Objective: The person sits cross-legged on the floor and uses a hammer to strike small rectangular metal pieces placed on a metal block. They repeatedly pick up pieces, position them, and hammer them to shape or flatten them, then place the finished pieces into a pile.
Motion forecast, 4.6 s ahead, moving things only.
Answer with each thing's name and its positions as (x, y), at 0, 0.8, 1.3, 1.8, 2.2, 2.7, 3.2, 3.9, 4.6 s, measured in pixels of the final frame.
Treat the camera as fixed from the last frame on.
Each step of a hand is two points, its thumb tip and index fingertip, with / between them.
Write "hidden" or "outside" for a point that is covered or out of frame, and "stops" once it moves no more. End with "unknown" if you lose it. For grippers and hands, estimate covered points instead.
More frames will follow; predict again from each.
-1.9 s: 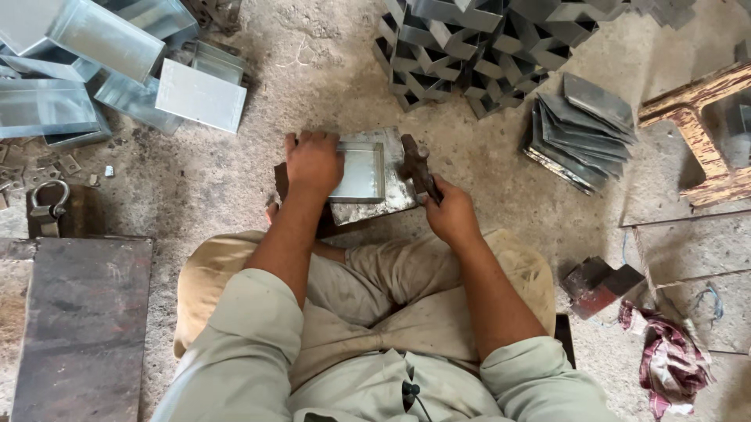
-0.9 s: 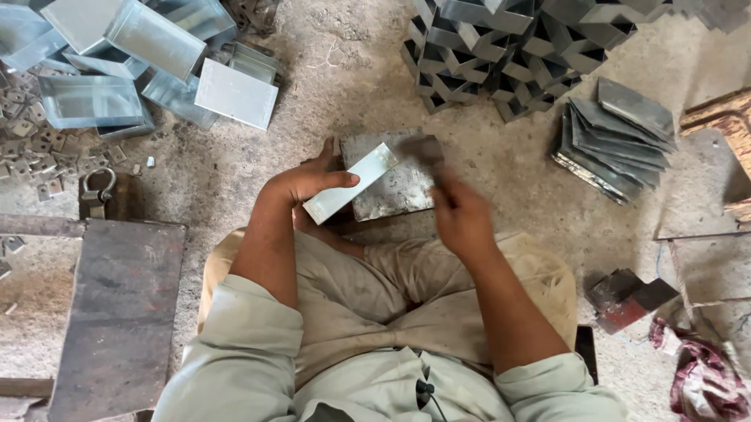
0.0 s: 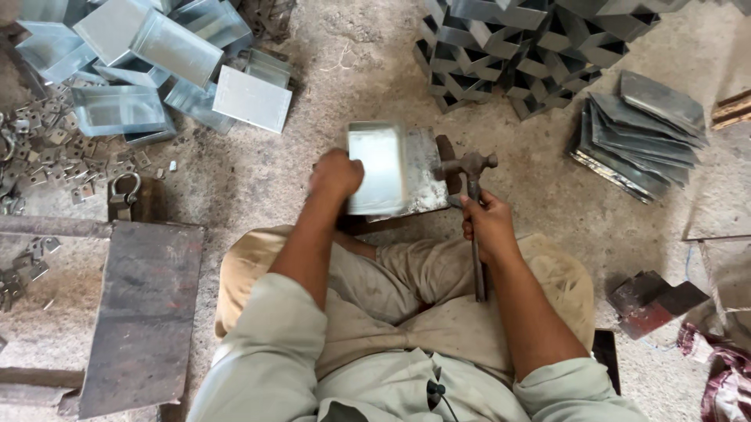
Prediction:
ball-peen hammer: (474, 191) (477, 167) (599, 170) (569, 155) (520, 158) (452, 192) (458, 184) (687, 267) (468, 188)
shallow sheet-metal box: (375, 169) (381, 173) (379, 172) (374, 173) (369, 171) (369, 180) (374, 168) (390, 143) (389, 143)
left hand: (361, 164)/(347, 155) (393, 163)/(398, 156) (388, 164)/(393, 156) (384, 166)/(386, 159) (378, 165)/(382, 158) (367, 161)/(368, 155) (388, 208)/(369, 132) (405, 190)/(357, 114) (401, 193)/(353, 121)
right hand: (463, 199)/(463, 194) (465, 185)/(476, 160) (542, 181)/(547, 166) (540, 182)/(566, 153) (505, 181)/(511, 157) (446, 207)/(454, 189) (454, 200)/(454, 191) (643, 222)/(616, 224) (474, 203)/(497, 177)

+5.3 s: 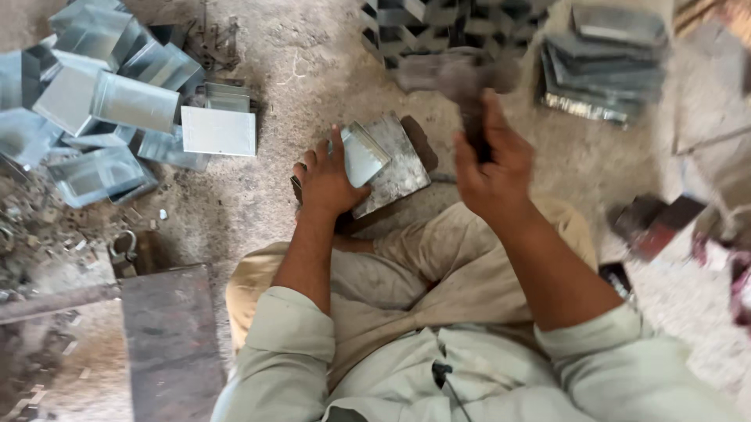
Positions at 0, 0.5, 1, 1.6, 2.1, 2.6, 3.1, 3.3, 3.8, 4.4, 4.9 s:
ball-peen hammer: (471, 111) (426, 150) (418, 182) (386, 177) (386, 177) (386, 177) (386, 177) (386, 177) (422, 146) (384, 134) (386, 141)
shallow sheet-metal box: (356, 156) (351, 168) (310, 150) (24, 107) stops
shallow sheet-metal box: hidden hidden hidden hidden outside outside (325, 129) (342, 176) (314, 157) (311, 155) (308, 157)
left hand: (368, 193)/(333, 128) (364, 202)/(337, 131) (315, 197)/(294, 126) (319, 145)/(298, 130) (310, 125)/(295, 110) (304, 117)/(292, 105) (302, 127)/(332, 133) (328, 160)/(322, 148) (323, 150)/(329, 142) (321, 149)/(326, 143) (322, 149)/(324, 135)
right hand: (461, 137)/(488, 94) (427, 176)/(427, 145) (420, 196)/(426, 167) (410, 165)/(417, 147) outside outside (362, 101)/(347, 108) (383, 143)/(391, 122) (425, 169)/(431, 153) (397, 146)/(399, 120) (392, 157)/(391, 129)

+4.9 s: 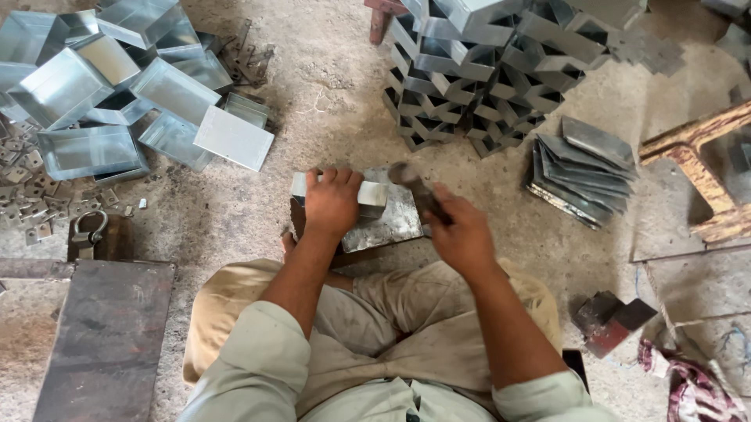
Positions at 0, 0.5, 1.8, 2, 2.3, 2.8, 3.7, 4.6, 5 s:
ball-peen hammer: (424, 196) (639, 195) (400, 174) (409, 187) (441, 192) (477, 180) (535, 182) (434, 210) (451, 201)
shallow sheet-metal box: (341, 193) (393, 187) (386, 185) (384, 189) (382, 196) (377, 194) (360, 194) (361, 206) (364, 200)
left hand: (352, 188)/(358, 176) (367, 189)/(359, 177) (365, 189)/(358, 177) (363, 187)/(355, 172) (355, 188)/(353, 173) (353, 188)/(349, 172) (364, 189)/(373, 183) (362, 189)/(358, 171) (362, 240)/(352, 170)
right hand: (426, 212)/(431, 186) (724, 180)/(699, 166) (405, 200)/(409, 170) (410, 210)/(423, 181) (441, 214)/(454, 194) (472, 204)/(479, 180) (505, 208)/(531, 181) (435, 229)/(437, 219) (448, 223)/(456, 206)

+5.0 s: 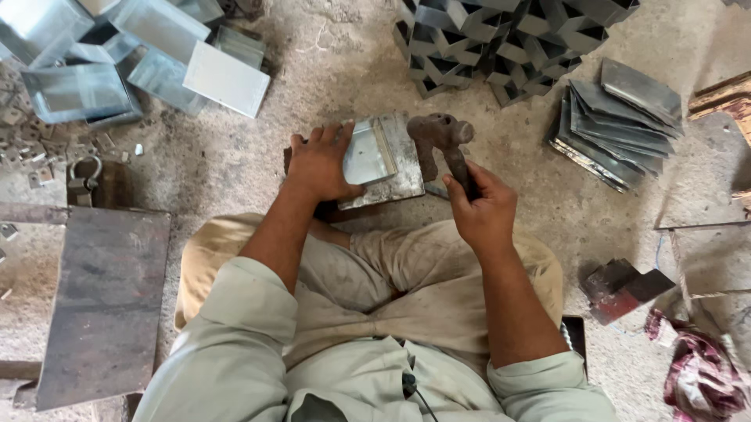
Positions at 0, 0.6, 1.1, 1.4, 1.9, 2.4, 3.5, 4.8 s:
ball-peen hammer: (453, 156) (618, 202) (474, 151) (464, 175) (469, 175) (547, 157) (469, 171) (650, 310)
shallow sheet-metal box: (359, 155) (342, 171) (344, 181) (365, 154) (351, 177) (344, 164) (354, 164) (369, 135)
left hand: (359, 197)/(348, 121) (355, 166)/(325, 125) (353, 190)/(325, 121) (368, 170)/(341, 100) (336, 163)/(299, 103) (358, 153)/(365, 141) (363, 162)/(371, 146) (382, 183)/(340, 101)
right hand: (447, 181)/(458, 162) (560, 201)/(569, 195) (461, 172)/(469, 155) (447, 181)/(449, 185) (446, 182)/(448, 183) (490, 181)/(528, 150) (438, 193)/(445, 170) (677, 235)/(693, 229)

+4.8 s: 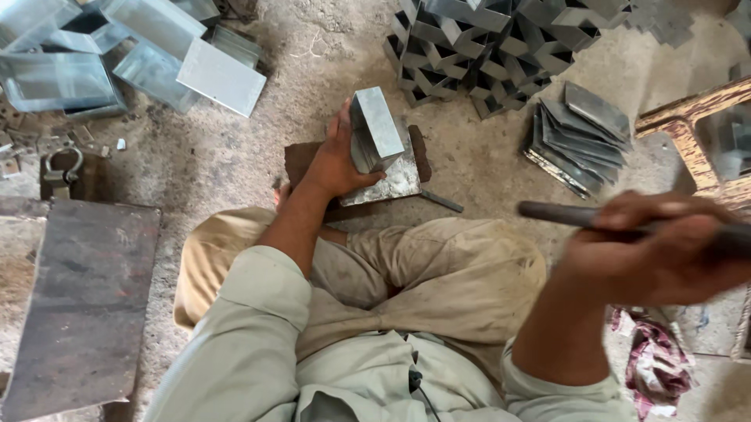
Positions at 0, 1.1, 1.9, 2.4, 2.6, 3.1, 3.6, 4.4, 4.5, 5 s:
ball-peen hammer: (692, 232) (432, 190) (417, 181) (417, 181) (417, 181) (417, 181) (437, 163) (507, 125) (538, 117) (489, 125)
shallow sheet-metal box: (377, 129) (339, 166) outside stops
shallow sheet-metal box: hidden outside outside outside outside (364, 150) (342, 152) (350, 149) (350, 145) (378, 146)
left hand: (381, 179)/(344, 97) (347, 199)/(344, 144) (338, 131)/(328, 119) (332, 128)/(325, 118) (326, 125)/(318, 117) (352, 146)/(352, 147) (341, 145)/(347, 135) (349, 140)/(357, 136) (349, 140)/(357, 134) (349, 153)/(355, 131)
right hand: (666, 209)/(678, 203) (421, 203)/(430, 178) (432, 178)/(443, 161) outside outside (407, 187)/(405, 156) (429, 186)/(437, 173) (478, 156)/(503, 127) (494, 152)/(518, 124) (477, 157)/(498, 122)

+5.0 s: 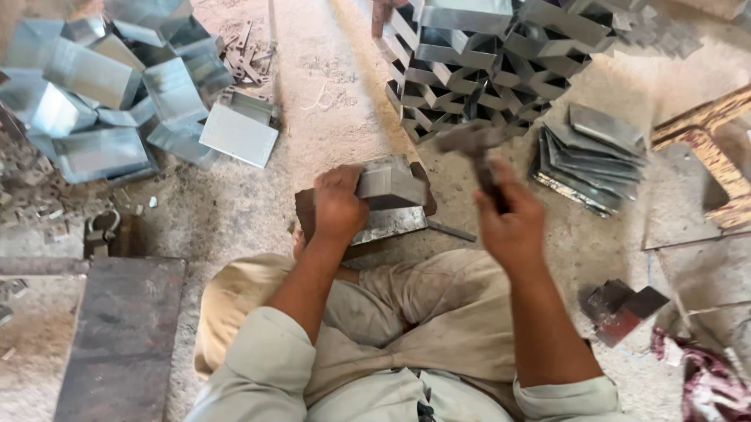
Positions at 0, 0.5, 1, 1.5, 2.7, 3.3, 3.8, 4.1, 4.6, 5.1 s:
ball-peen hammer: (482, 166) (422, 138) (386, 164) (589, 177) (443, 191) (701, 246) (497, 181) (429, 196) (704, 238) (459, 199)
shallow sheet-metal box: (385, 185) (404, 178) (392, 176) (360, 187) (368, 189) (351, 211) (348, 213) (348, 212) (378, 166) (378, 157)
left hand: (358, 192)/(363, 172) (375, 180)/(369, 165) (369, 178)/(363, 160) (364, 181)/(371, 176) (359, 227)/(352, 159) (356, 201)/(336, 180) (353, 206)/(340, 187) (352, 202)/(342, 199) (385, 210)/(347, 136) (383, 208)/(348, 144)
right hand: (477, 193)/(495, 160) (437, 167)/(436, 136) (407, 185)/(412, 149) (534, 193)/(546, 182) (432, 211)/(441, 191) (641, 253)/(662, 235) (477, 204)/(497, 175) (430, 215)/(437, 188) (709, 225)/(694, 226) (453, 222)/(466, 196)

